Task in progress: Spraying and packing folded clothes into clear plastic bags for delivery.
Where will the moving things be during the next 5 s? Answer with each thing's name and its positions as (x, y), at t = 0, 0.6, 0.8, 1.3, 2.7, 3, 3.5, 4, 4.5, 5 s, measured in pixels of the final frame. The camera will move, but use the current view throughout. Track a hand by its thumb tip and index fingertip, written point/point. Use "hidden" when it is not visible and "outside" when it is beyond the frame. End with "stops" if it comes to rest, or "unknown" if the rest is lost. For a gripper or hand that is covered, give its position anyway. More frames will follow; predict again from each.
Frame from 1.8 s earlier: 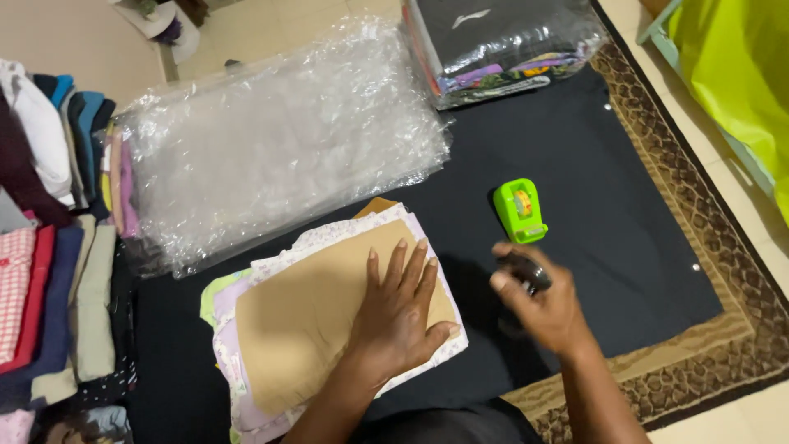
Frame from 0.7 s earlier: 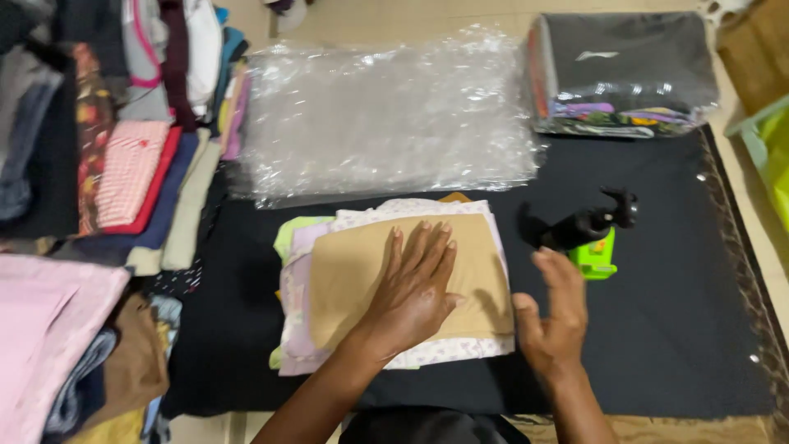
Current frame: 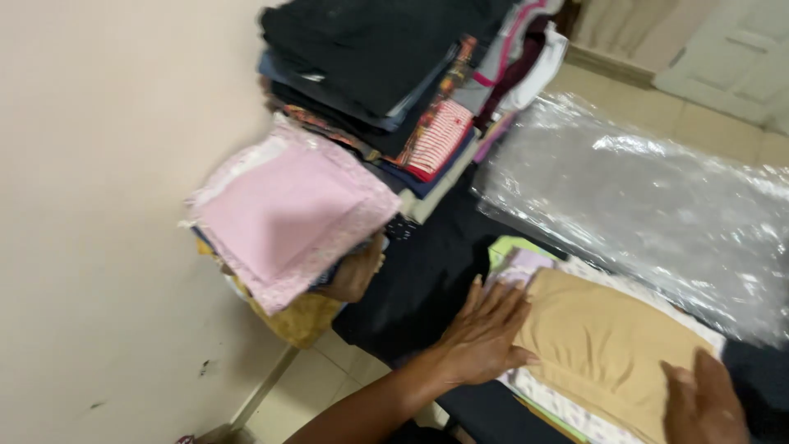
plain pink folded garment: (286, 210) (286, 210) (286, 210) (306, 196) (656, 289) (729, 333) (706, 366) (663, 398) (655, 399) (663, 395)
left hand: (536, 358)/(527, 294) (294, 199)/(290, 180) (270, 187)/(268, 172) (257, 190)/(263, 180) (558, 256)/(563, 251) (641, 279)/(615, 284) (649, 377)/(660, 349) outside (603, 381)/(571, 310) (618, 359)/(626, 294)
right hand: (655, 358)/(681, 344) (423, 263)/(428, 235) (314, 268)/(308, 238) (303, 252)/(300, 247) outside outside outside (766, 385)/(764, 363) outside/(729, 404) outside/(718, 408)

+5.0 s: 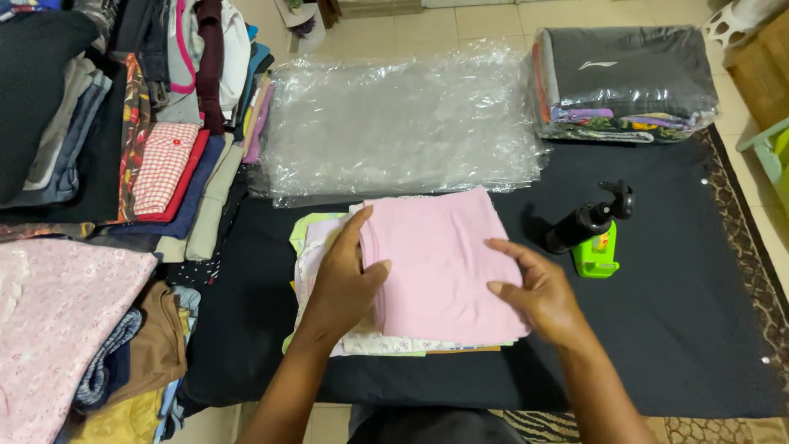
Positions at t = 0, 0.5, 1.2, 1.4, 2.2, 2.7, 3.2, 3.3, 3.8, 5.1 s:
black spray bottle: (586, 223) (586, 223) (586, 223) (586, 223) (586, 223) (586, 223) (537, 244) (509, 261) (449, 273) (560, 347)
left hand: (384, 266)/(366, 209) (370, 276)/(371, 227) (434, 277)/(417, 228) (433, 283)/(405, 231) (429, 299)/(406, 250) (385, 289)/(351, 250) (375, 291)/(345, 257) stops
right hand: (491, 289)/(488, 247) (488, 288)/(482, 263) (424, 264)/(442, 222) (452, 253)/(473, 221) (466, 306)/(483, 265) (602, 233)/(673, 214) (540, 200)/(530, 181) (501, 220)/(486, 208) (418, 236)/(413, 237) (511, 305)/(499, 300)

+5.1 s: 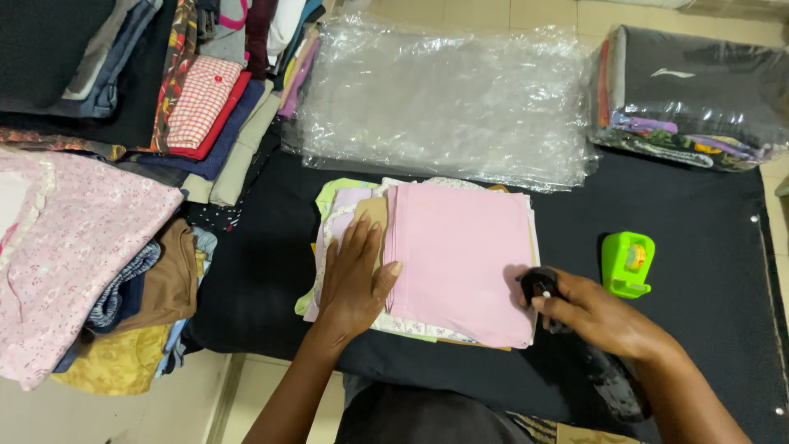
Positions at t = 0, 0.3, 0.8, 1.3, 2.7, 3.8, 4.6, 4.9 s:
black spray bottle: (592, 354) (590, 372) (511, 360) (470, 295) (498, 366) (572, 322) (639, 235) (631, 235)
left hand: (398, 264)/(374, 226) (398, 263)/(373, 224) (383, 263)/(370, 224) (372, 256)/(364, 222) (404, 191)/(404, 179) (518, 228)/(527, 204) stops
right hand: (537, 303)/(523, 296) (537, 316)/(520, 296) (458, 315)/(445, 293) (428, 246)/(423, 244) (470, 337)/(451, 311) (548, 275)/(542, 251) (649, 234)/(709, 214) (668, 253)/(746, 248)

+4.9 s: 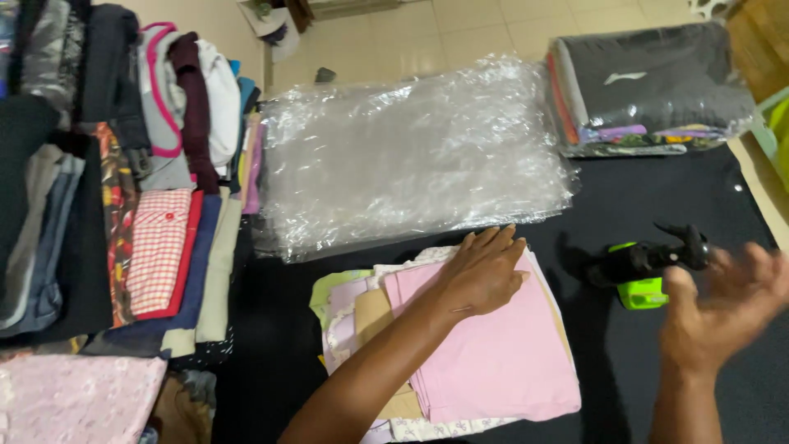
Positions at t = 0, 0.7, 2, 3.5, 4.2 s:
clear plastic bag: (414, 160) (414, 160) (411, 153) (412, 137) (410, 154)
left hand: (522, 275)/(518, 240) (325, 215)/(333, 206) (289, 208)/(248, 210) (312, 258)/(292, 215) (309, 170)/(304, 172)
right hand: (675, 272)/(753, 258) (495, 189)/(489, 180) (433, 210)/(426, 168) (491, 108)/(481, 100) (369, 200)/(374, 174)

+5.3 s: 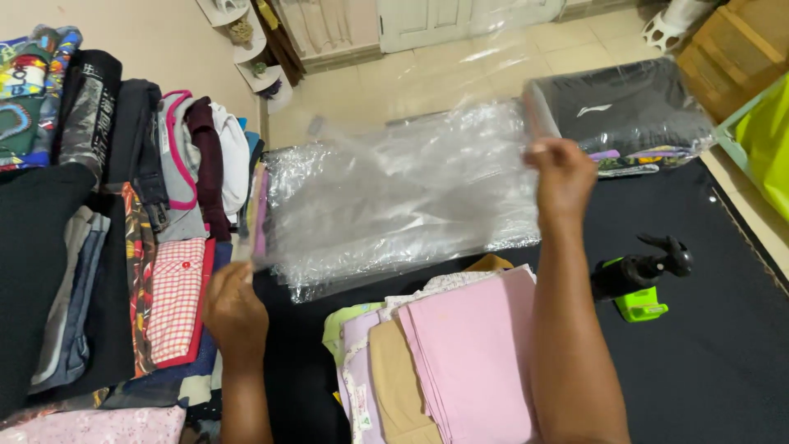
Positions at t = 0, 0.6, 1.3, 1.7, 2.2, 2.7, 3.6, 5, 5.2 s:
clear plastic bag: (407, 166) (497, 160) (415, 195) (404, 197) (434, 136) (520, 125) (413, 181) (360, 202) (358, 194)
left hand: (240, 274)/(245, 266) (278, 316)/(280, 306) (299, 292)/(294, 287) (289, 248)/(288, 234) (332, 280)/(321, 242) (311, 243)/(312, 243) (308, 222)/(290, 208) (203, 198)/(205, 195) (208, 162)/(211, 162)
right hand: (537, 149)/(536, 147) (638, 117)/(632, 111) (374, 271)/(371, 260) (392, 233)/(388, 228) (511, 72)/(513, 97) outside/(624, 17) (366, 248)/(382, 235) (422, 190)/(426, 159) (388, 228)/(381, 172)

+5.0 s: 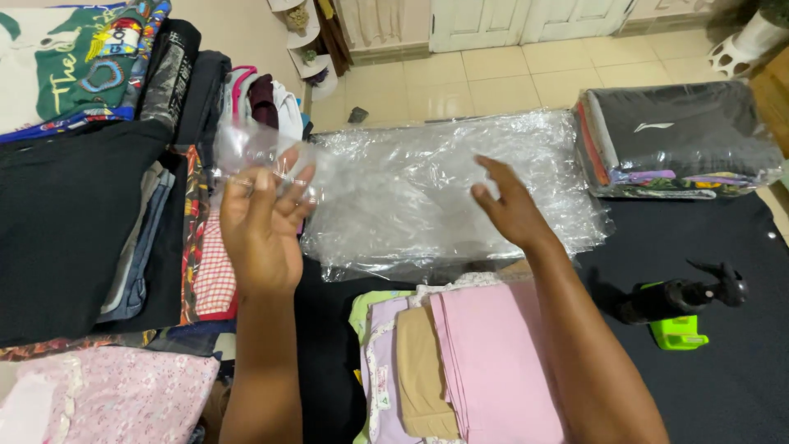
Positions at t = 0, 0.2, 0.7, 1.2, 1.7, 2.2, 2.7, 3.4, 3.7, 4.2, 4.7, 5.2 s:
clear plastic bag: (413, 197) (409, 189) (464, 165) (453, 187) (460, 191) (419, 197) (267, 273) (254, 157) (327, 141) (454, 142) (450, 182) (453, 187)
left hand: (265, 176)/(266, 173) (275, 141)/(277, 141) (334, 211)/(332, 198) (326, 243)/(297, 234) (322, 235)/(301, 220) (316, 219)/(310, 186) (77, 346)/(64, 331) (127, 25)/(126, 20) (27, 48)/(12, 43) (413, 275)/(404, 246) (410, 270)/(405, 243) (385, 258)/(356, 229)
right hand: (467, 193)/(473, 162) (430, 226)/(430, 170) (546, 137)/(546, 134) (481, 206)/(481, 205) (476, 218)/(470, 192) (478, 213)/(471, 201) (468, 241)/(448, 216) (430, 269)/(420, 227) (513, 154)/(511, 146) (542, 175)/(566, 161) (511, 218)/(539, 182) (527, 214)/(534, 193)

